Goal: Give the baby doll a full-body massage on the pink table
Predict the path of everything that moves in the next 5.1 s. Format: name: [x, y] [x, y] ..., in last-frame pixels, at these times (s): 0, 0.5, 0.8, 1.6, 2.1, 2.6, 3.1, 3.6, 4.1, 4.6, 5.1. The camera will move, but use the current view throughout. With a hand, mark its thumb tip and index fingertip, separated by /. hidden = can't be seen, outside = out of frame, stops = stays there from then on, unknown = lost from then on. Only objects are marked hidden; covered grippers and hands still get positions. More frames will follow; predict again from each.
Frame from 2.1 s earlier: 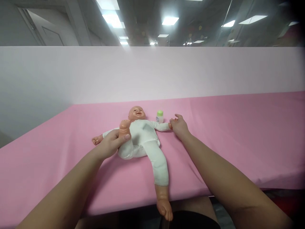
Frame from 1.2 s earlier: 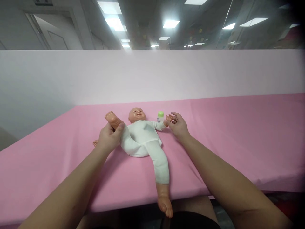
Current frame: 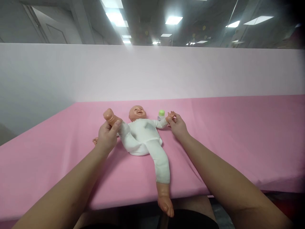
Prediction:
left hand: [120, 121]/[120, 124] [138, 137]/[135, 145] [131, 127]/[130, 133] [137, 127]/[134, 125] [129, 128]/[127, 129] unknown
right hand: [169, 118]/[171, 112] [170, 124]/[172, 123] [170, 120]/[173, 116] [151, 132]/[146, 131] [167, 119]/[170, 114] [171, 125]/[173, 122] [176, 119]/[179, 115] [153, 129]/[148, 126] [165, 119]/[166, 114] [171, 124]/[175, 120] [159, 124]/[160, 116]

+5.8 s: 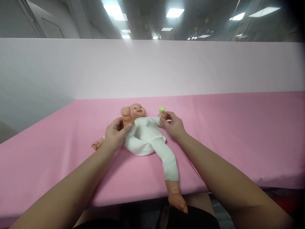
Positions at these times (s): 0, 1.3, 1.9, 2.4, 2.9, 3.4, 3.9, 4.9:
baby doll with white cloth body: [145, 134] [144, 134] [146, 134] [143, 133] [144, 134] [139, 131] [137, 131] [133, 132]
left hand: [132, 125]/[130, 122] [134, 129]/[133, 122] [127, 138]/[129, 126] [148, 198]/[158, 185] [130, 136]/[129, 138] [127, 131]/[124, 134] unknown
right hand: [162, 119]/[163, 114] [157, 128]/[150, 124] [169, 118]/[172, 112] [172, 121]/[175, 115] [169, 123]/[169, 118] [154, 135]/[150, 125] [159, 175]/[141, 169] [149, 145]/[150, 125]

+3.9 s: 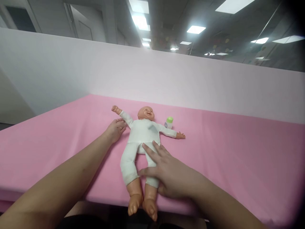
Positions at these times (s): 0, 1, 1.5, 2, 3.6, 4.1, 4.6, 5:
right hand: [158, 185]/[141, 174] [154, 152]/[160, 133] [152, 144]/[149, 135] [150, 152]/[148, 144] [150, 148]/[147, 141] [147, 188]/[146, 181] [145, 160]/[144, 150] [145, 142]/[145, 137]

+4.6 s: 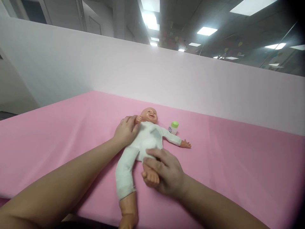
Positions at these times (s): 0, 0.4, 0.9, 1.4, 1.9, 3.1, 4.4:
left hand: [139, 123]/[139, 118] [141, 131]/[145, 122] [127, 117]/[126, 117] [125, 117]/[124, 118] [140, 128]/[141, 121] [125, 119]/[124, 119] [133, 122]/[133, 120]
right hand: [145, 173]/[144, 161] [147, 149]/[147, 143] [146, 185]/[143, 175] [145, 212]/[144, 198] [151, 161]/[150, 153] [147, 207]/[146, 194] [150, 164]/[148, 154]

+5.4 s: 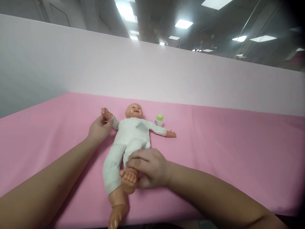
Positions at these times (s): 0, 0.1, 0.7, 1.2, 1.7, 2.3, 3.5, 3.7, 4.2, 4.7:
left hand: [113, 120]/[111, 121] [117, 122]/[115, 122] [124, 127]/[124, 122] [105, 120]/[104, 119] [110, 119]/[109, 120] [123, 129]/[125, 121] [107, 118]/[106, 118] [122, 125]/[122, 121] [114, 120]/[114, 120] [99, 122]/[92, 118]
right hand: [129, 178]/[126, 167] [131, 169]/[129, 158] [139, 143]/[137, 135] [129, 188]/[124, 176] [130, 174]/[127, 162] [136, 142]/[134, 135] [129, 180]/[123, 169] [136, 148]/[134, 140] [133, 169]/[127, 159] [135, 192]/[128, 187]

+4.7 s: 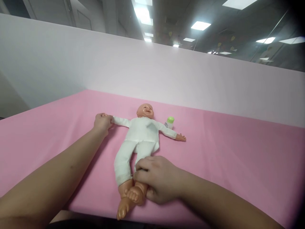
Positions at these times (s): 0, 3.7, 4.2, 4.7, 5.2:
left hand: [113, 119]/[107, 114] [130, 118]/[128, 125] [132, 128]/[136, 119] [139, 146]/[142, 126] [130, 157]/[142, 129]

